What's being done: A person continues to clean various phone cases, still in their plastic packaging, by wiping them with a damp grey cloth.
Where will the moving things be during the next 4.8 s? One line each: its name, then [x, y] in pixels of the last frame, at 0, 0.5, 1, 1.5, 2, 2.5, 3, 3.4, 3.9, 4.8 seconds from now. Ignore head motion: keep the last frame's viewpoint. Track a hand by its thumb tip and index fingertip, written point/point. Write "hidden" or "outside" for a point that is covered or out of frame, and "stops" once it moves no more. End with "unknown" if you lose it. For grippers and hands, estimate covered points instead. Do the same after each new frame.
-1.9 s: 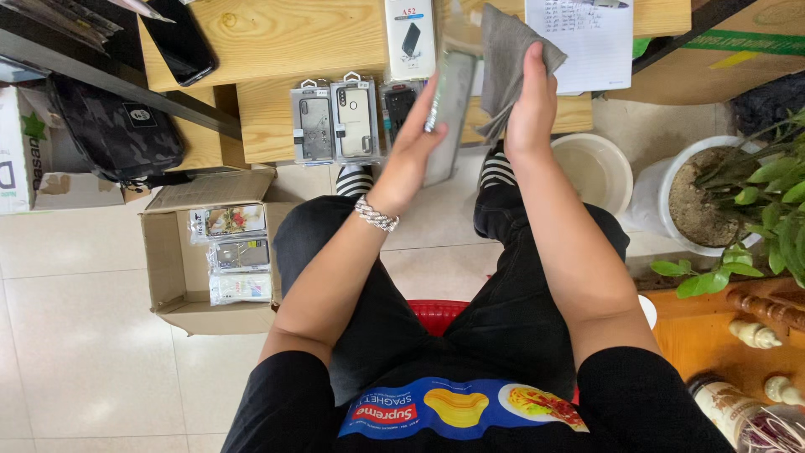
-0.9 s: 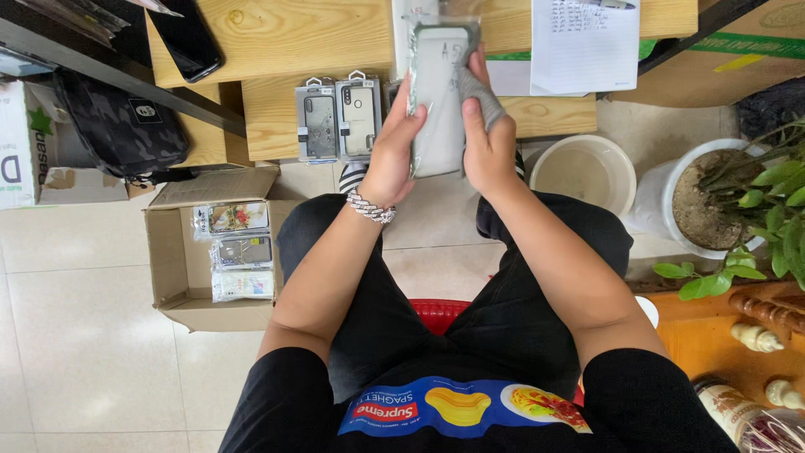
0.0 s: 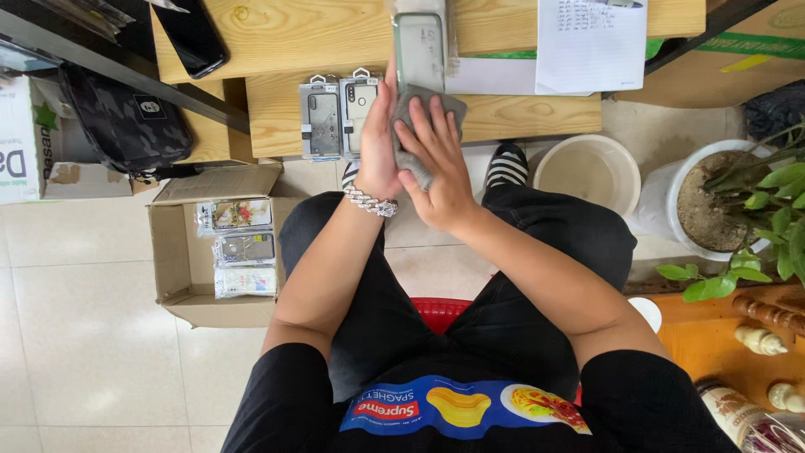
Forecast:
green-edged phone case in clear plastic sleeve: [420, 86] [463, 136] [434, 90] [411, 75] [464, 114] [397, 71] [441, 116] [479, 131] [364, 54] [470, 95]
grey cloth: [428, 131] [478, 82] [526, 68] [455, 109] [521, 74] [412, 138] [454, 94] [514, 64] [458, 122] [495, 103]
left hand: [381, 86]/[401, 51] [466, 140]/[468, 104] [417, 103]/[411, 54] [397, 96]/[389, 53] [449, 133]/[448, 86] [365, 76]/[366, 38] [422, 116]/[447, 86] [480, 164]/[475, 95] [356, 73]/[344, 46] [469, 130]/[470, 81]
right hand: [403, 176]/[398, 130] [477, 100]/[480, 48] [553, 69]/[538, 54] [441, 134]/[444, 88] [522, 68]/[518, 30] [391, 190]/[380, 146] [442, 134]/[443, 76] [537, 60]/[525, 36] [465, 125]/[456, 90] [510, 79]/[484, 65]

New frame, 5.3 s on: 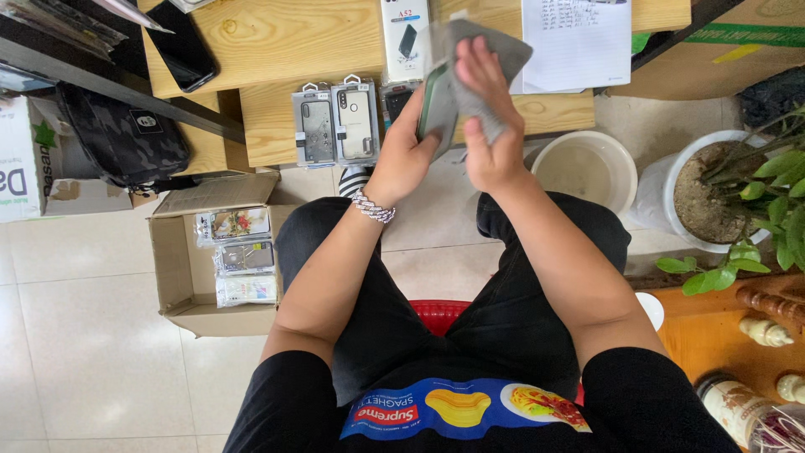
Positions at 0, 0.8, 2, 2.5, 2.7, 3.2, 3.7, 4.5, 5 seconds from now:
green-edged phone case in clear plastic sleeve: [436, 108] [411, 121] [406, 131] [407, 139] [420, 153] [408, 137] [418, 144] [435, 153] [428, 178]
grey cloth: [483, 76] [430, 112] [426, 107] [419, 115] [447, 104] [476, 101] [442, 104] [484, 100] [436, 101]
left hand: [437, 141]/[436, 81] [423, 129]/[417, 141] [406, 139]/[421, 134] [434, 134]/[447, 100] [430, 138]/[438, 108] [410, 130]/[418, 84] [426, 155]/[442, 147] [433, 157]/[452, 110] [439, 157]/[433, 91]
right hand: [473, 124]/[461, 72] [416, 159]/[401, 117] [421, 154]/[401, 123] [417, 165]/[396, 135] [445, 143]/[427, 109] [504, 88]/[508, 128] [430, 143]/[415, 103] [514, 82]/[496, 97] [438, 150]/[412, 104]

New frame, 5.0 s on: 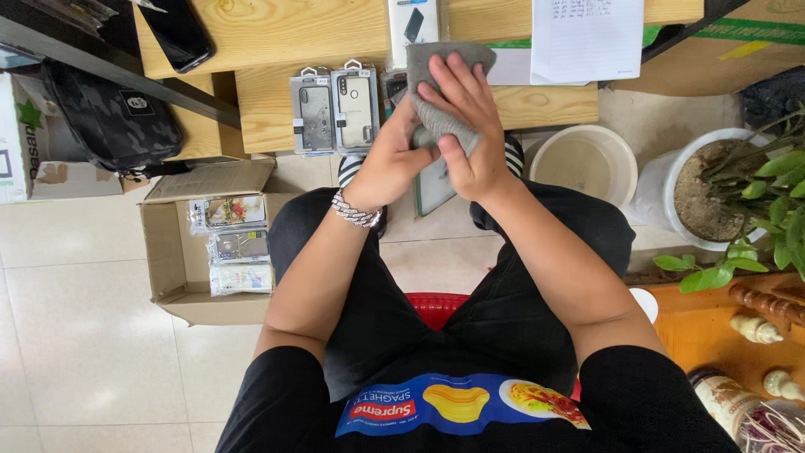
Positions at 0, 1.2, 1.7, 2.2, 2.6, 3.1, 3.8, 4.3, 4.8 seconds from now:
green-edged phone case in clear plastic sleeve: [434, 170] [426, 168] [447, 169] [439, 186] [425, 185] [422, 179] [415, 160] [423, 178] [429, 177]
grey cloth: [447, 91] [436, 106] [471, 101] [445, 108] [447, 110] [438, 108] [491, 100] [437, 98] [452, 97]
left hand: [446, 149]/[442, 80] [444, 141]/[431, 69] [450, 172]/[466, 95] [445, 154]/[465, 127] [447, 159]/[462, 118] [425, 161]/[428, 87] [411, 146]/[413, 62] [435, 143]/[440, 80] [440, 156]/[445, 86]
right hand: [447, 142]/[421, 93] [431, 147]/[431, 98] [482, 92]/[475, 55] [426, 167]/[408, 122] [423, 165]/[402, 122] [439, 157]/[417, 126] [526, 92]/[507, 121] [429, 139]/[417, 95] [454, 102]/[447, 68]

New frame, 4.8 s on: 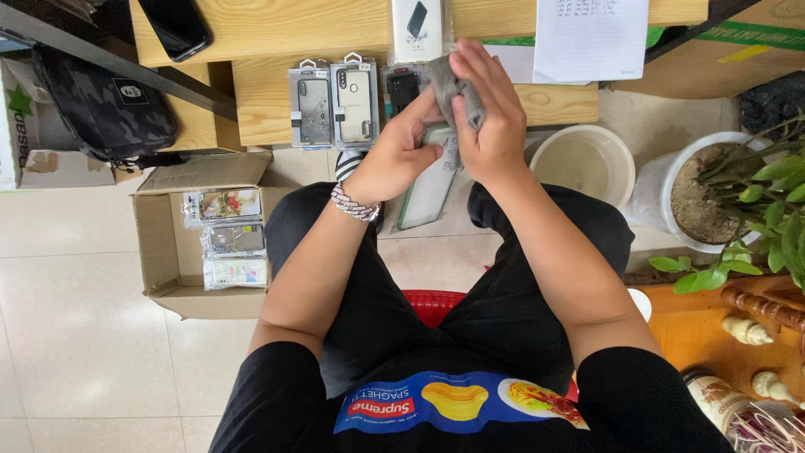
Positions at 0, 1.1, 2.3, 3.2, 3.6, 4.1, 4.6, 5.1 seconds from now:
green-edged phone case in clear plastic sleeve: [431, 174] [448, 163] [433, 158] [430, 174] [420, 171] [395, 137] [402, 104] [399, 71]
grey cloth: [458, 93] [478, 98] [498, 75] [446, 102] [446, 111] [480, 115] [476, 112] [475, 102]
left hand: [444, 153]/[451, 82] [438, 167]/[466, 90] [429, 137]/[427, 61] [440, 142]/[433, 64] [420, 147]/[422, 57] [381, 94]/[358, 27] [360, 58]/[358, 92] [359, 55]/[385, 38]
right hand: [460, 98]/[454, 63] [494, 85]/[471, 81] [486, 122]/[481, 71] [435, 154]/[413, 116] [450, 141]/[421, 126] [504, 97]/[495, 117] [512, 85]/[506, 84] [484, 115]/[467, 73]

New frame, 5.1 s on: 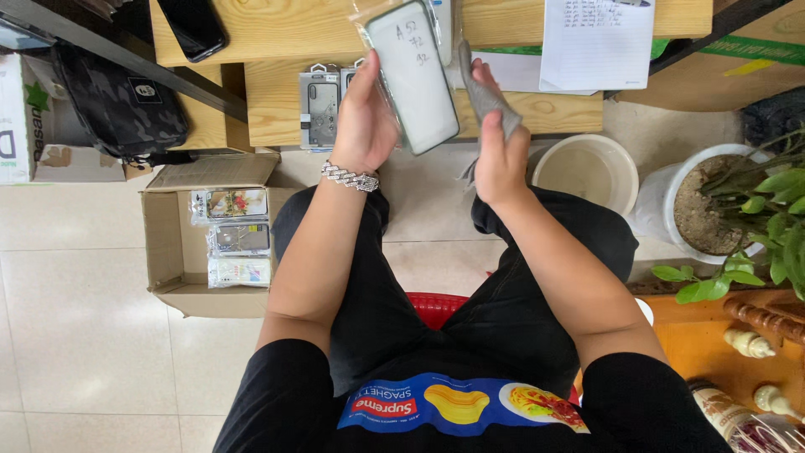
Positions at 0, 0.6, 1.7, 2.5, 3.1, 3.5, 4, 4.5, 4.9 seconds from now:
green-edged phone case in clear plastic sleeve: [411, 76] [446, 100] [394, 81] [394, 75] [469, 156] [467, 117] [430, 19] [434, 11] [438, 4]
grey cloth: [484, 107] [449, 113] [443, 125] [420, 132] [493, 82] [550, 53] [553, 59] [552, 62] [528, 62]
left hand: [374, 60]/[398, 44] [405, 87]/[440, 78] [378, 81]/[380, 48] [373, 71]/[385, 38] [473, 136]/[486, 104] [476, 116]/[478, 81] [410, 19]/outside unknown
right hand: [493, 120]/[477, 79] [415, 154]/[410, 108] [437, 147]/[437, 103] [400, 194]/[387, 145] [489, 92]/[486, 41] [597, 39]/[573, 8] [603, 43]/[574, 14] [602, 46]/[570, 20] [590, 27]/[543, 12]

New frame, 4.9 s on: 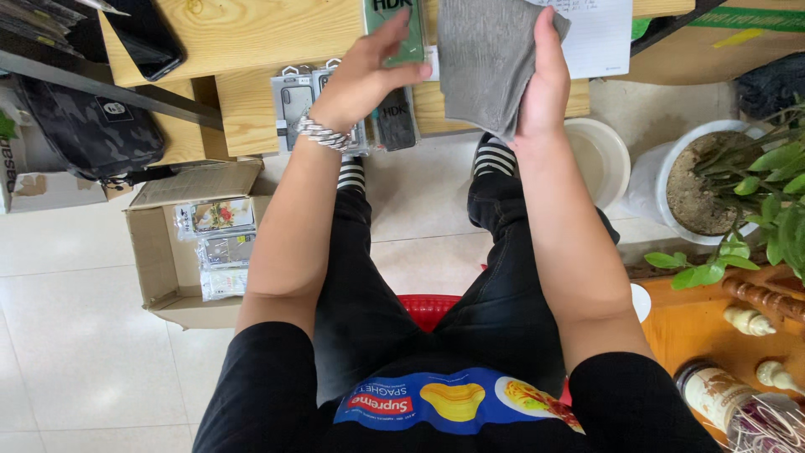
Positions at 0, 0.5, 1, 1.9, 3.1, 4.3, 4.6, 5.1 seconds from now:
grey cloth: [491, 60] [446, 60] [453, 66] [441, 69] [422, 66] [468, 105] [440, 104] [437, 126]
left hand: [426, 71]/[406, 15] [408, 39]/[381, 61] [414, 46]/[398, 19] [401, 34]/[403, 44] [415, 47]/[416, 46] [465, 115]/[467, 66] [445, 97]/[430, 102] [439, 88]/[406, 97]
right hand: [550, 20]/[503, 5] [484, 44]/[472, 41] [475, 59]/[502, 80] [477, 88]/[489, 82] [472, 71]/[479, 24] [468, 76]/[478, 60] [458, 94]/[461, 68] [469, 87]/[416, 86]

